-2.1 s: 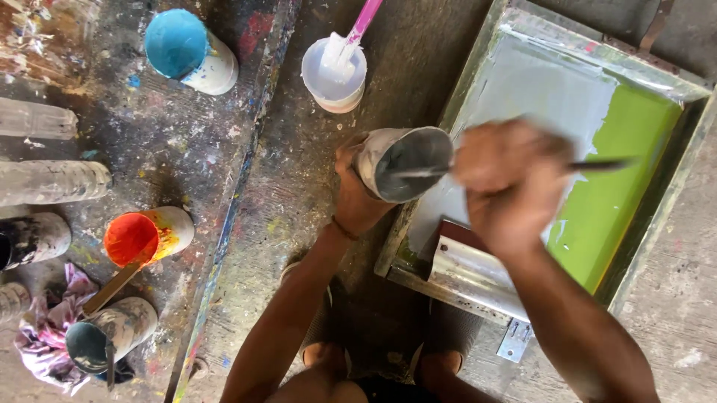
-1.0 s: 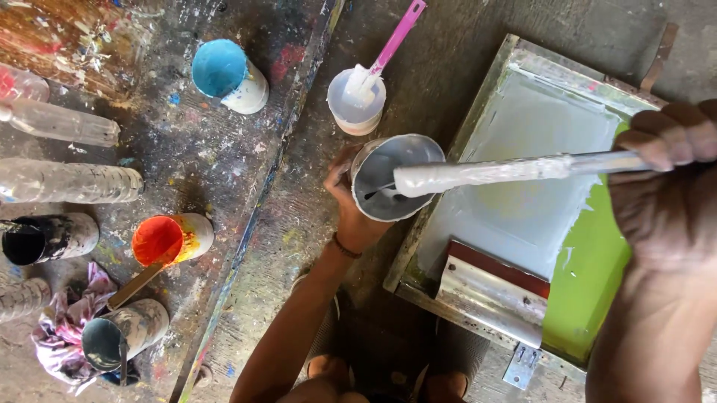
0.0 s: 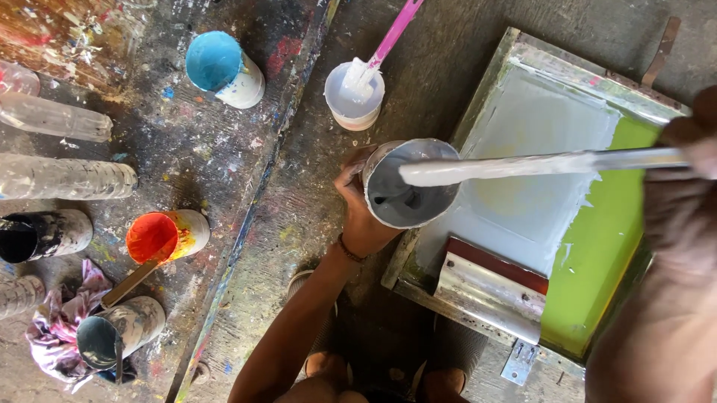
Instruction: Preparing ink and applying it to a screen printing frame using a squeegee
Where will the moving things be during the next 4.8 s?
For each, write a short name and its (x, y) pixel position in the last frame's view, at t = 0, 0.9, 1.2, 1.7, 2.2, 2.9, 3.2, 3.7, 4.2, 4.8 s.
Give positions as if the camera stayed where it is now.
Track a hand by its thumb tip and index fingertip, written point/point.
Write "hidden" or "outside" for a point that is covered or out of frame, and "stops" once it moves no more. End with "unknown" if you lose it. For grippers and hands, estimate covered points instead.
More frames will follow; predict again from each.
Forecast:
cup of grey ink: (410, 184) (406, 134) stops
flat metal stirring stick: (566, 165) (440, 77) (412, 65) (430, 68) (416, 66) stops
cup of white ink: (354, 95) (354, 95) (349, 90) (326, 106) (357, 184) (376, 189) (368, 189) (353, 176) (350, 178) (348, 181)
pink-handled spatula: (382, 49) (382, 49) (377, 42) (349, 38) (400, 162) (426, 192) (439, 196) (469, 170) (480, 134) (472, 137)
left hand: (427, 204)/(364, 164) (383, 183)/(367, 146) (373, 130)/(311, 105) (359, 139)/(286, 117) (377, 203)/(316, 177) (381, 216)/(346, 188) (388, 216)/(348, 170) (386, 203)/(326, 169) (379, 206)/(321, 175) (376, 209)/(320, 179)
right hand: outside (419, 47)/(436, 99) (377, 42)/outside (431, 37)/(448, 40) (419, 172)/(429, 147) (447, 214)/(453, 222) (474, 210)/(475, 221) (514, 188)/(516, 196) (500, 126)/(514, 130) (490, 139)/(506, 142)

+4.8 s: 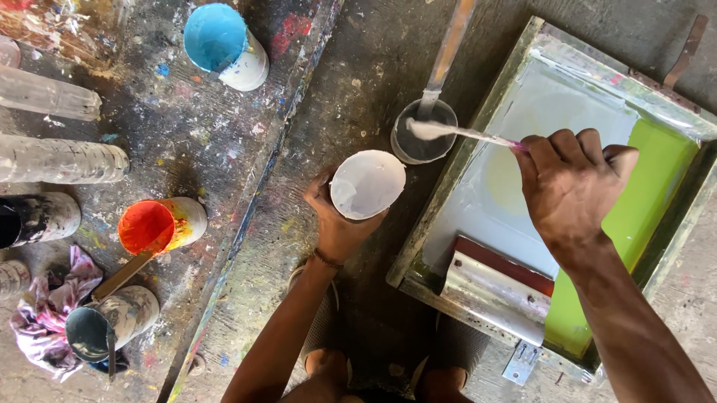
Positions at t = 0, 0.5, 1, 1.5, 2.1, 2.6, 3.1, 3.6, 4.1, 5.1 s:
cup of white ink: (367, 185) (366, 186) (368, 189) (370, 189) (380, 196) (388, 210) (397, 212) stops
pink-handled spatula: (504, 142) (507, 145) (513, 139) (542, 142) (475, 196) (424, 201) (447, 208) (413, 222) (413, 222) (422, 203)
left hand: (384, 205)/(327, 173) (384, 209)/(326, 176) (383, 213)/(329, 178) (388, 211)/(330, 178) (404, 218)/(343, 182) (414, 228)/(345, 192) (415, 233)/(371, 189) (413, 233)/(357, 196) (414, 232)/(359, 193) (413, 243)/(366, 195)
right hand: (512, 141)/(529, 144) (512, 137)/(530, 144) (518, 126)/(534, 131) (558, 129)/(579, 135) (499, 188)/(530, 192) (458, 191)/(478, 226) (483, 187)/(506, 221) (474, 221)/(471, 240) (488, 224)/(481, 233) (480, 206)/(480, 225)

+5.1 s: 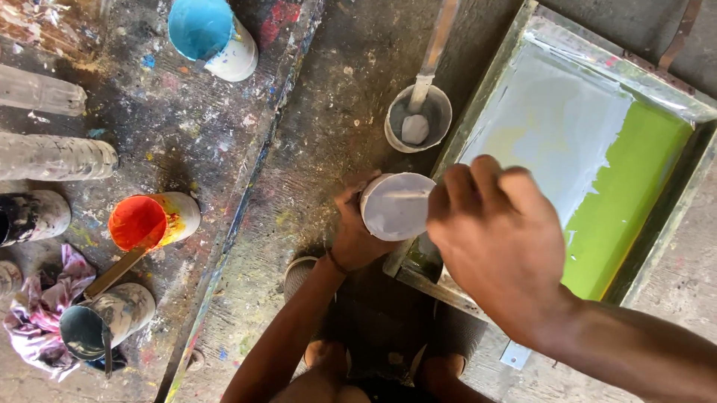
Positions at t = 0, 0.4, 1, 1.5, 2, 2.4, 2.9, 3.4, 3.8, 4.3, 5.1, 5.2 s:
cup of grey ink: (418, 118) (418, 118) (418, 118) (418, 118) (422, 127) (397, 173) (401, 168) stops
flat metal stirring stick: (434, 49) (434, 49) (434, 49) (434, 49) (489, 107) (451, 158) (480, 164) (455, 177) (468, 158) (458, 179) (471, 171) (453, 180)
cup of white ink: (398, 206) (395, 218) (165, 137) (189, 108) stops
pink-handled spatula: (426, 194) (398, 170) (37, 100) (103, 84) stops
left hand: (412, 233)/(363, 185) (415, 242)/(373, 187) (238, 149)/(130, 153) (234, 159)/(174, 155) (427, 163)/(384, 111) (405, 197)/(369, 156) (403, 192)/(368, 153) (407, 192)/(375, 155) (405, 190)/(372, 152) (411, 197)/(377, 148) (412, 198)/(364, 140) (413, 195)/(368, 142)
right hand: (482, 195)/(481, 214) (459, 140)/(414, 141) (500, 47)/outside (448, 33)/outside (502, 80)/(490, 142) (461, 138)/(458, 187) (483, 162)/(480, 186) (457, 171)/(464, 205) (494, 156)/(489, 192) (477, 179)/(468, 195) (471, 184)/(470, 208) (468, 180)/(468, 208)

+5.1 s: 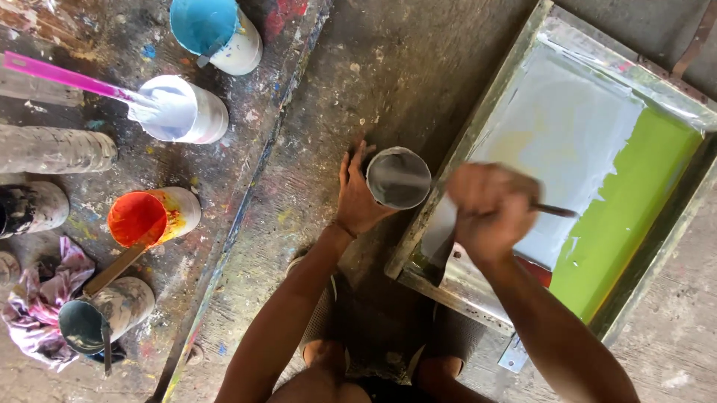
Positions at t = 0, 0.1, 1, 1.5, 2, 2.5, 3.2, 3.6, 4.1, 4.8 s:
flat metal stirring stick: (476, 193) (456, 200) (469, 184) (460, 193) (450, 199) (425, 152) (469, 179) (456, 188) (439, 202) (448, 199)
left hand: (412, 200)/(364, 139) (412, 197)/(369, 141) (406, 196)/(380, 149) (411, 200)/(371, 144) (410, 195)/(372, 144) (408, 192)/(378, 145) (407, 191)/(377, 149) (409, 192)/(376, 149) (411, 201)/(370, 146) (410, 197)/(380, 149)
right hand: (473, 195)/(471, 219) (471, 191)/(469, 219) (480, 176)/(470, 209) (464, 183)/(459, 196) (479, 183)/(459, 202) (389, 150)/(411, 167) (471, 149)/(468, 192) (484, 189)/(462, 192) (476, 205)/(446, 194) (473, 200)/(449, 198)

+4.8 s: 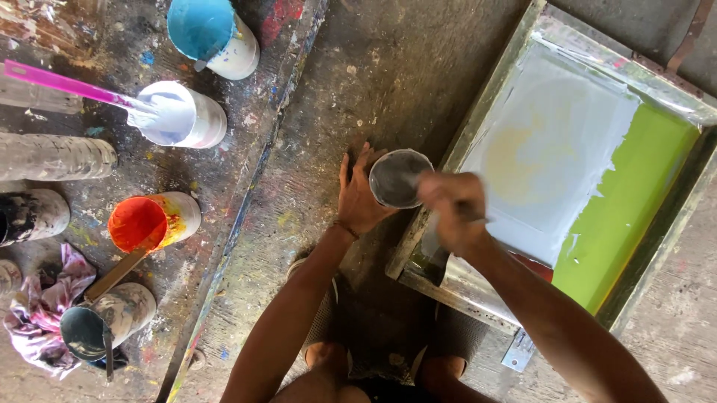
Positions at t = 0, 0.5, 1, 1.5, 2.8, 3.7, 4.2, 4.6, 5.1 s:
flat metal stirring stick: (445, 198) (444, 140) (446, 193) (437, 205) (479, 175) (470, 187) (481, 176) (446, 204) (469, 199)
right hand: (470, 198)/(445, 198) (423, 125)/(451, 162) (438, 174)/(438, 201) (478, 207)/(441, 205) (507, 152)/(481, 191) (455, 169)/(452, 202) (503, 147)/(477, 188) (456, 166)/(449, 206) (448, 178)/(447, 210)

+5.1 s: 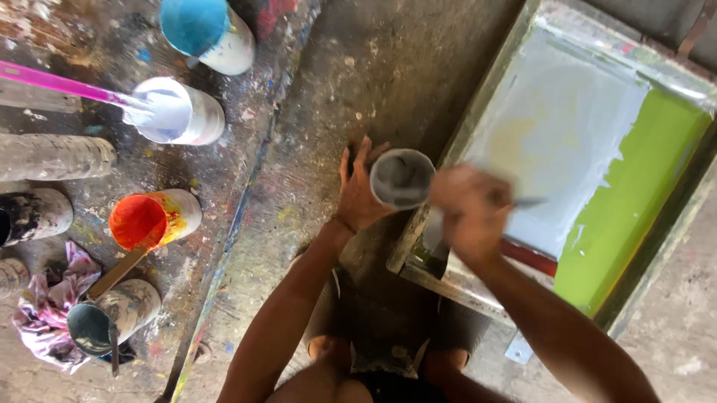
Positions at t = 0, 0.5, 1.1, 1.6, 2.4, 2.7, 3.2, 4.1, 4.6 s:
cup of grey ink: (401, 179) (390, 195) (402, 181) (406, 179) (399, 180) (396, 180) (400, 180) (398, 181) (397, 171)
flat metal stirring stick: (467, 198) (402, 174) (448, 199) (441, 199) (461, 196) (477, 186) (478, 182) (442, 204) (455, 180)
left hand: (409, 204)/(371, 145) (404, 192)/(394, 164) (409, 199)/(380, 151) (403, 206)/(372, 151) (411, 203)/(376, 151) (405, 203)/(369, 148) (406, 202)/(368, 145) (413, 205)/(370, 144) (403, 202)/(368, 156)
right hand: (446, 177)/(446, 210) (371, 176)/(359, 180) (449, 159)/(432, 199) (469, 205)/(451, 200) (465, 155)/(461, 201) (474, 159)/(470, 197) (485, 158)/(469, 198) (434, 177)/(437, 202) (452, 154)/(445, 182)

